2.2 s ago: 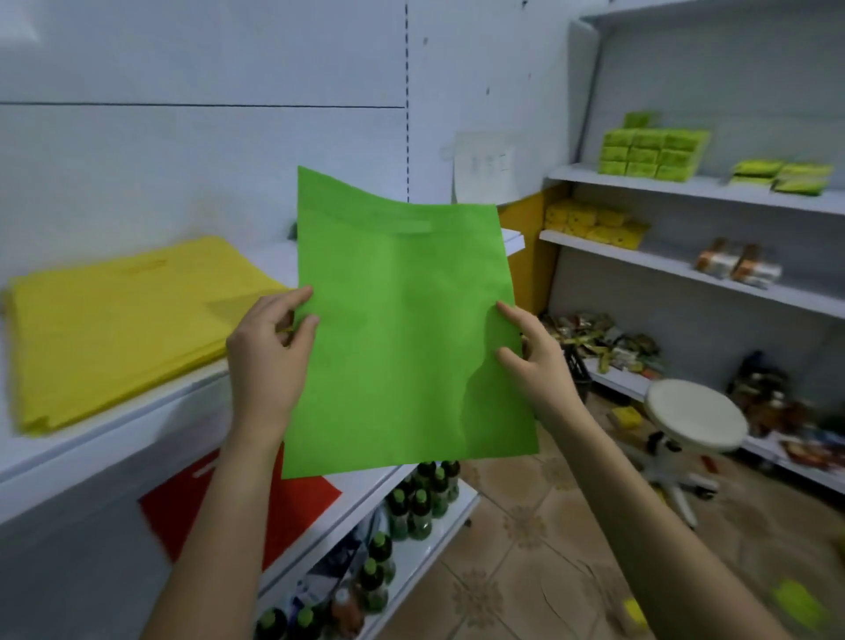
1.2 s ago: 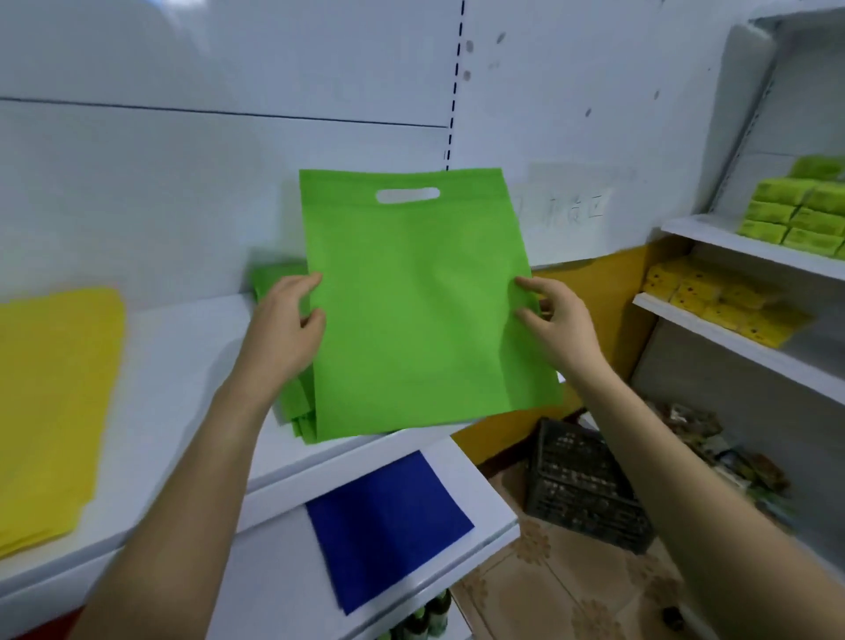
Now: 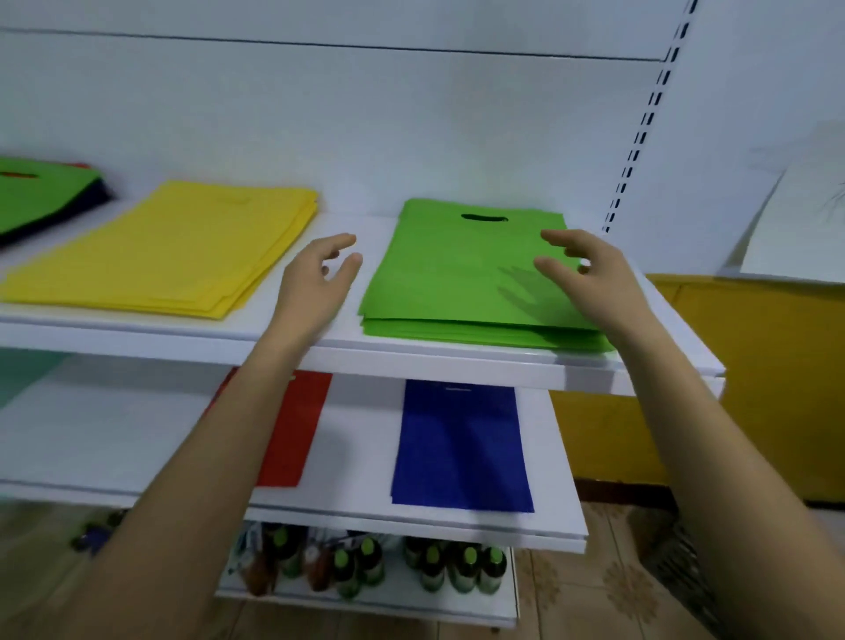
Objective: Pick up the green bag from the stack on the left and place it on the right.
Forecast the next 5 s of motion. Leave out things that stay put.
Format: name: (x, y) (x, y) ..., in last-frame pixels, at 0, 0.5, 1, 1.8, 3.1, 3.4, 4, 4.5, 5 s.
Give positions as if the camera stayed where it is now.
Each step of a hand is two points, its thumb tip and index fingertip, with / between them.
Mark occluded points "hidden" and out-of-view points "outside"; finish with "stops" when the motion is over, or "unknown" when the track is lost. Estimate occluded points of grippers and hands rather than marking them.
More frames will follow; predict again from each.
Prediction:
green bag: (24, 193) (24, 193) (24, 193) (24, 193) (13, 234) (11, 233) outside outside (138, 366)
left hand: (354, 252)/(354, 232) (8, 395)/(20, 360) outside outside outside outside outside outside (33, 295)/(46, 248)
right hand: (535, 254)/(537, 228) (135, 445)/(146, 405) outside outside outside outside outside outside (87, 476)/(134, 429)

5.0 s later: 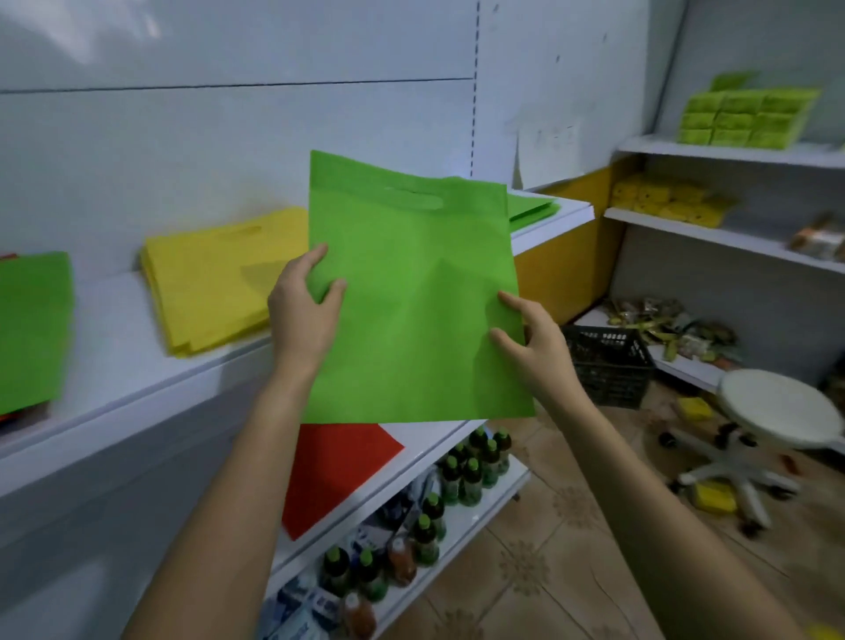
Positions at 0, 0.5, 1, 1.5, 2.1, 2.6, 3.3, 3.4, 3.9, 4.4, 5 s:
green bag: (415, 301) (500, 264) (477, 202) (445, 221) (418, 209) stops
green bag: (26, 330) (26, 330) (26, 330) (26, 330) (26, 330) (26, 330) (26, 330) (26, 330) (26, 330) (120, 361) (141, 355)
left hand: (338, 276)/(319, 243) (444, 248)/(439, 213) (436, 191)/(426, 175) (424, 214)/(407, 203) (430, 191)/(416, 182) (331, 332)/(301, 319) outside outside outside outside outside
right hand: (491, 327)/(498, 288) (582, 264)/(573, 256) (549, 194)/(541, 171) (510, 195)/(499, 185) (500, 189)/(489, 178) (430, 305)/(398, 291) (32, 637)/outside outside outside (22, 322)/(57, 300) (39, 329)/(43, 301)

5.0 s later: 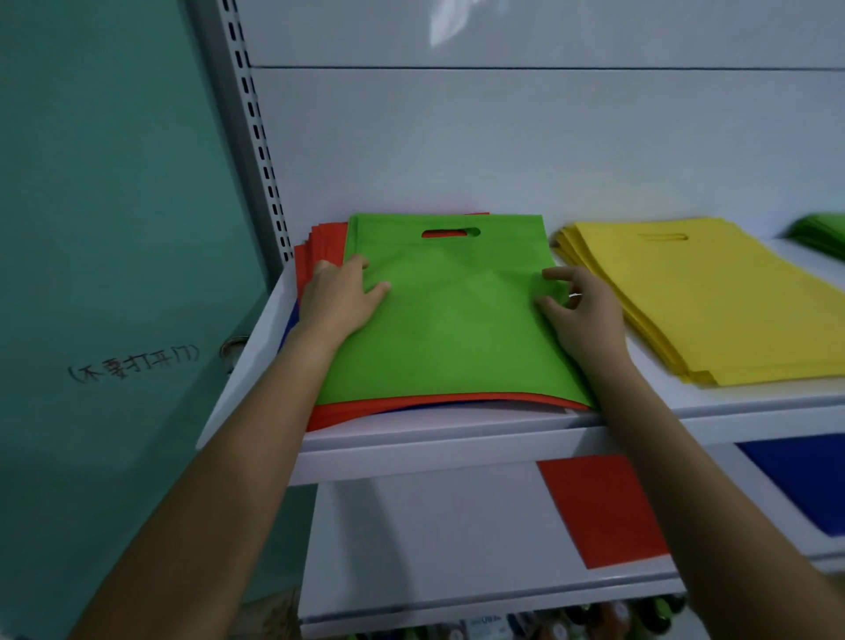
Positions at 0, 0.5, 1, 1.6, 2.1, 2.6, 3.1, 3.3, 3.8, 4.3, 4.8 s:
green bag: (452, 306) (467, 307) (488, 326) (588, 370) outside outside outside outside outside outside outside
left hand: (388, 282)/(362, 258) (399, 285)/(386, 252) (414, 298)/(394, 262) (541, 276)/(544, 218) outside outside outside outside outside outside outside
right hand: (539, 297)/(543, 271) (557, 300)/(558, 269) (584, 335)/(587, 307) (767, 433)/(773, 392) outside outside outside outside outside outside outside

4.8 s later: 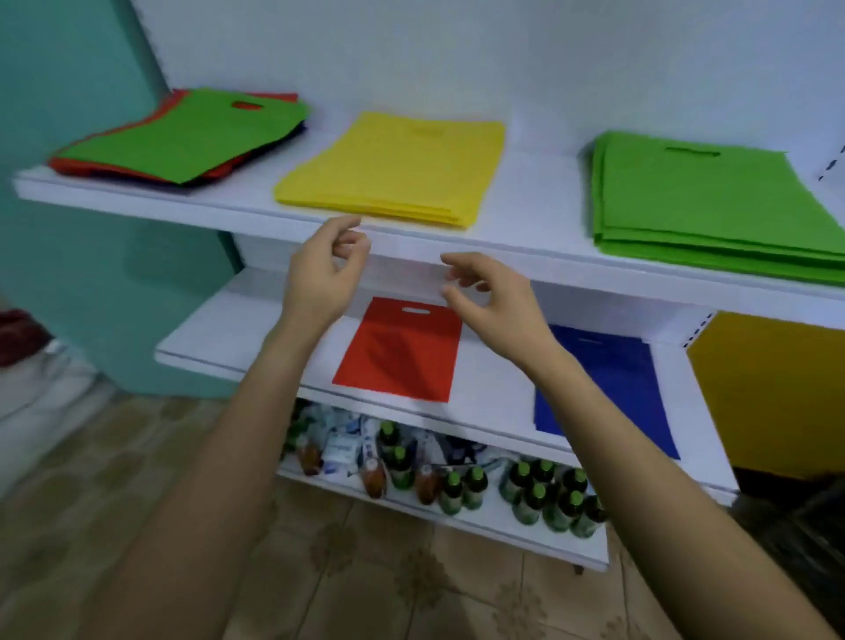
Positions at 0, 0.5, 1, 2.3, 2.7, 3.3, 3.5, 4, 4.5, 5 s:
green bag: (195, 135) (195, 135) (195, 135) (276, 177) (271, 197) (425, 335) (500, 429) (735, 403) (725, 202) (650, 227)
left hand: (364, 238)/(358, 218) (55, 311)/(54, 291) (4, 154)/(7, 143) (163, 127)/(167, 114) (144, 109)/(152, 75) (317, 213)/(336, 192) (409, 301)/(433, 280) (630, 260)/(665, 223) (615, 149)/(628, 118) (589, 185)/(588, 177)
right hand: (442, 288)/(439, 259) (147, 348)/(147, 321) (78, 158)/(74, 133) (238, 142)/(253, 126) (220, 152)/(217, 125) (401, 361)/(439, 335) (507, 505)/(561, 481) outside outside (771, 216)/(771, 200)

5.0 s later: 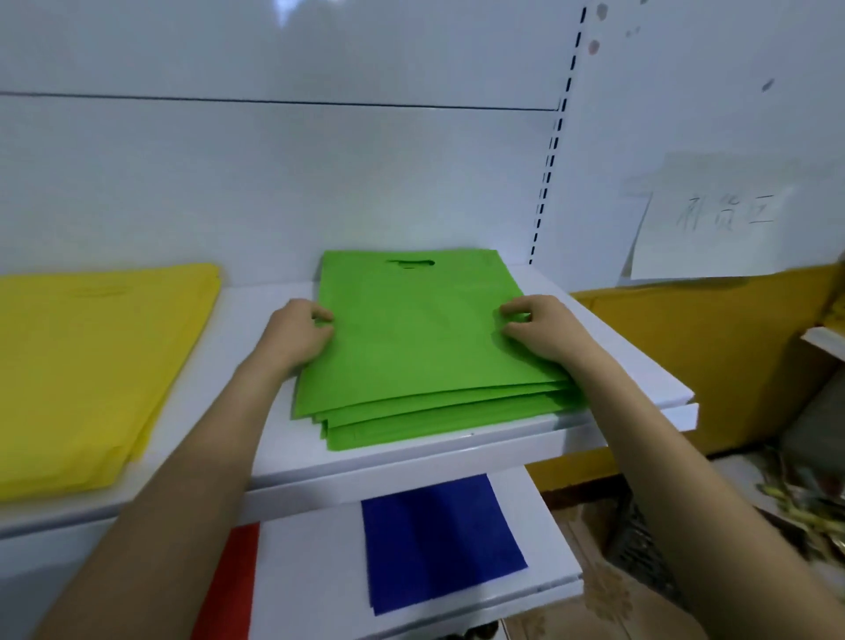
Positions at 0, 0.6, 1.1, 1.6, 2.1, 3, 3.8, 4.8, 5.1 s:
green bag: (425, 323) (389, 329) stops
left hand: (328, 326)/(328, 312) (314, 302)/(307, 281) outside unknown
right hand: (503, 326)/(499, 305) (465, 319)/(456, 287) outside unknown

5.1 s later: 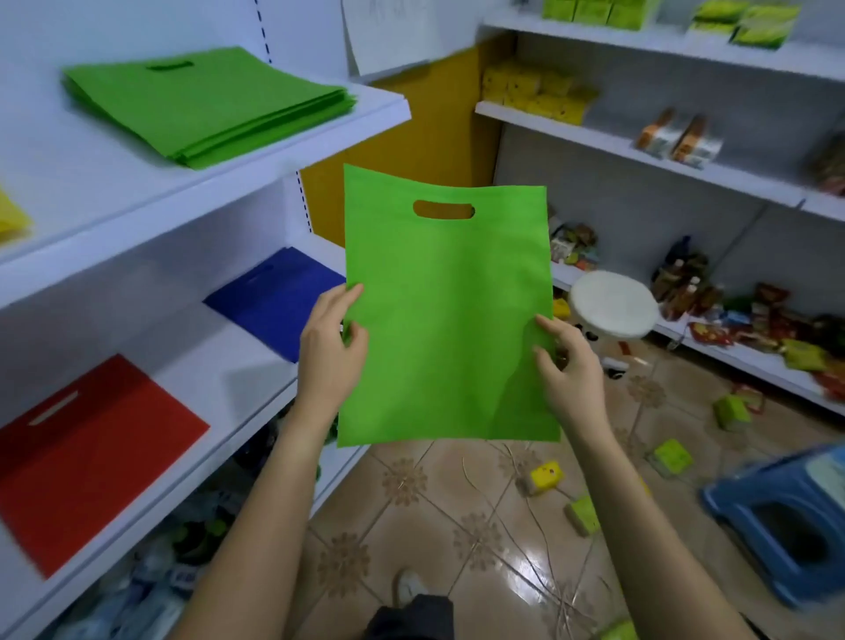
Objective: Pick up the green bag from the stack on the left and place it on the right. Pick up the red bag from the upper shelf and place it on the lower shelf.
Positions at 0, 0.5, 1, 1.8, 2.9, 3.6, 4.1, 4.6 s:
green bag: (449, 314) (353, 94) (234, 82) (234, 61) hidden hidden hidden hidden
left hand: (349, 322)/(356, 283) (257, 103)/(238, 63) (147, 100)/(111, 74) (136, 71)/(99, 54) unknown
right hand: (538, 347)/(536, 316) (442, 88)/(440, 64) (306, 63)/(291, 44) (269, 56)/(251, 33) outside unknown

